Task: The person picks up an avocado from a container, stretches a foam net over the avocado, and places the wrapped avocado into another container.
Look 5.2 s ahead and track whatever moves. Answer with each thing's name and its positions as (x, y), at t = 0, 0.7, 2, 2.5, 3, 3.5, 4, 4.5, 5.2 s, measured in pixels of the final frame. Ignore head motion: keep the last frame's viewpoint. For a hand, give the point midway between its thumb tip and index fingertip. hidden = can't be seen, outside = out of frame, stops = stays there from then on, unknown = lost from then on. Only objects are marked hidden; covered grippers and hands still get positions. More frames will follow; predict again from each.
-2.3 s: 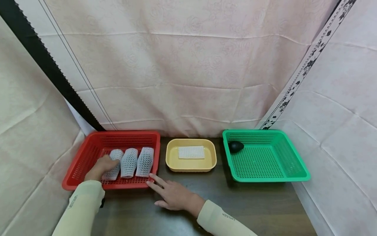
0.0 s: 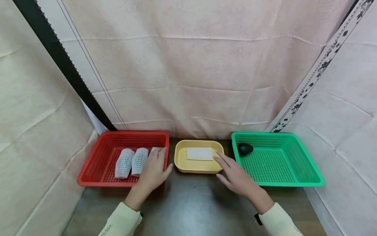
dark avocado: (244, 149) (244, 149) (243, 149) (243, 150) (243, 151) (243, 153) (247, 149) (249, 150) (241, 157)
left hand: (168, 156) (187, 169) stops
right hand: (213, 166) (238, 156) (242, 148) (241, 150) (241, 153) (243, 155) (245, 151) (246, 151) (238, 157)

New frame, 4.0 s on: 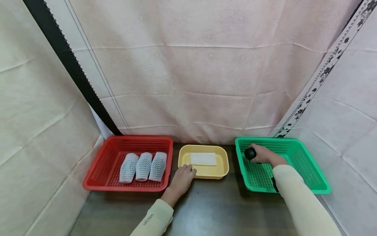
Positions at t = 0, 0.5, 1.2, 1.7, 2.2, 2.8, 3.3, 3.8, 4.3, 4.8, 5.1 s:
dark avocado: (250, 153) (253, 154) (245, 162) (234, 174) (221, 192) (216, 198) stops
left hand: (192, 173) (193, 173) (193, 173) (193, 173) (192, 173) (192, 173) (193, 173) (193, 174) (192, 174) (196, 168) (198, 164)
right hand: (248, 155) (250, 156) (242, 161) (230, 174) (217, 191) (213, 198) (211, 199) (212, 197) (212, 196) (213, 185) (212, 177)

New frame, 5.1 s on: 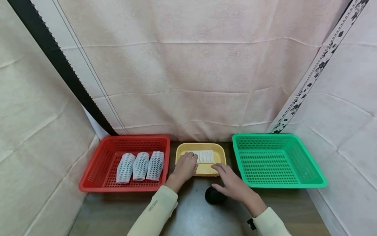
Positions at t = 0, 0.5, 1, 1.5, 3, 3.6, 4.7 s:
white foam net: (203, 156) (205, 156) (204, 156) (205, 157) (208, 163) (210, 166) (205, 170)
left hand: (195, 162) (198, 161) (196, 159) (196, 157) (199, 159) (203, 161) (201, 156)
right hand: (210, 175) (210, 167) (208, 165) (210, 163) (216, 163) (215, 165) (210, 175)

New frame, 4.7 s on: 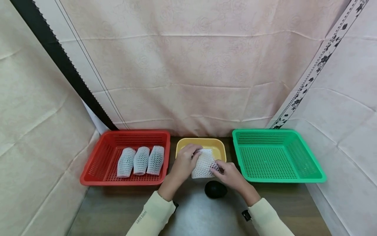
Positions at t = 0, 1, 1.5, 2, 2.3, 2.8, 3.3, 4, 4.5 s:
dark avocado: (216, 189) (216, 189) (216, 189) (216, 189) (216, 189) (216, 189) (215, 189) (215, 188) (219, 175)
white foam net: (206, 165) (208, 167) (208, 170) (208, 167) (208, 165) (200, 162) (199, 165) stops
left hand: (201, 151) (203, 158) (203, 164) (210, 169) (208, 169) (198, 165) (196, 166) (194, 167) (193, 168)
right hand: (210, 170) (212, 168) (214, 169) (212, 169) (214, 167) (214, 181) (213, 187) (213, 186) (217, 175)

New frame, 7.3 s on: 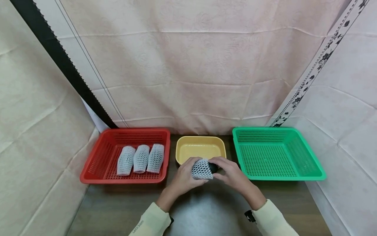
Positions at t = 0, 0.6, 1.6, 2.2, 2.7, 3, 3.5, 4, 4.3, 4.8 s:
dark avocado: (207, 168) (205, 172) (205, 167) (205, 170) (201, 171) (192, 166) (172, 155) (153, 146) (143, 145) (125, 141)
white foam net: (201, 169) (202, 172) (205, 167) (206, 170) (204, 171) (195, 165) (176, 154) (156, 144) (146, 142) (127, 140)
left hand: (204, 169) (205, 171) (200, 168) (204, 170) (200, 171) (191, 165) (173, 156) (152, 146) (141, 145) (123, 144)
right hand: (208, 169) (205, 172) (213, 165) (209, 170) (206, 168) (205, 167) (197, 170) (179, 174) (169, 177) (162, 183)

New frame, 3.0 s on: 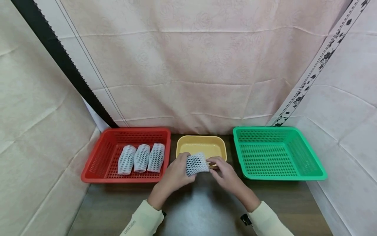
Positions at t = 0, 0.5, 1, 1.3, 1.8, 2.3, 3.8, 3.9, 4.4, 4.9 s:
dark avocado: (192, 165) (173, 154) (154, 146) (143, 144) (126, 140) (115, 143) (114, 152) (114, 152) stops
white foam net: (196, 165) (176, 153) (156, 144) (146, 142) (128, 139) (116, 141) (115, 151) stops
left hand: (192, 165) (173, 155) (153, 146) (141, 145) (124, 143) (111, 147) (109, 156) (110, 157) (110, 160) (110, 160)
right hand: (205, 166) (197, 169) (179, 173) (169, 177) (162, 183) (162, 184) stops

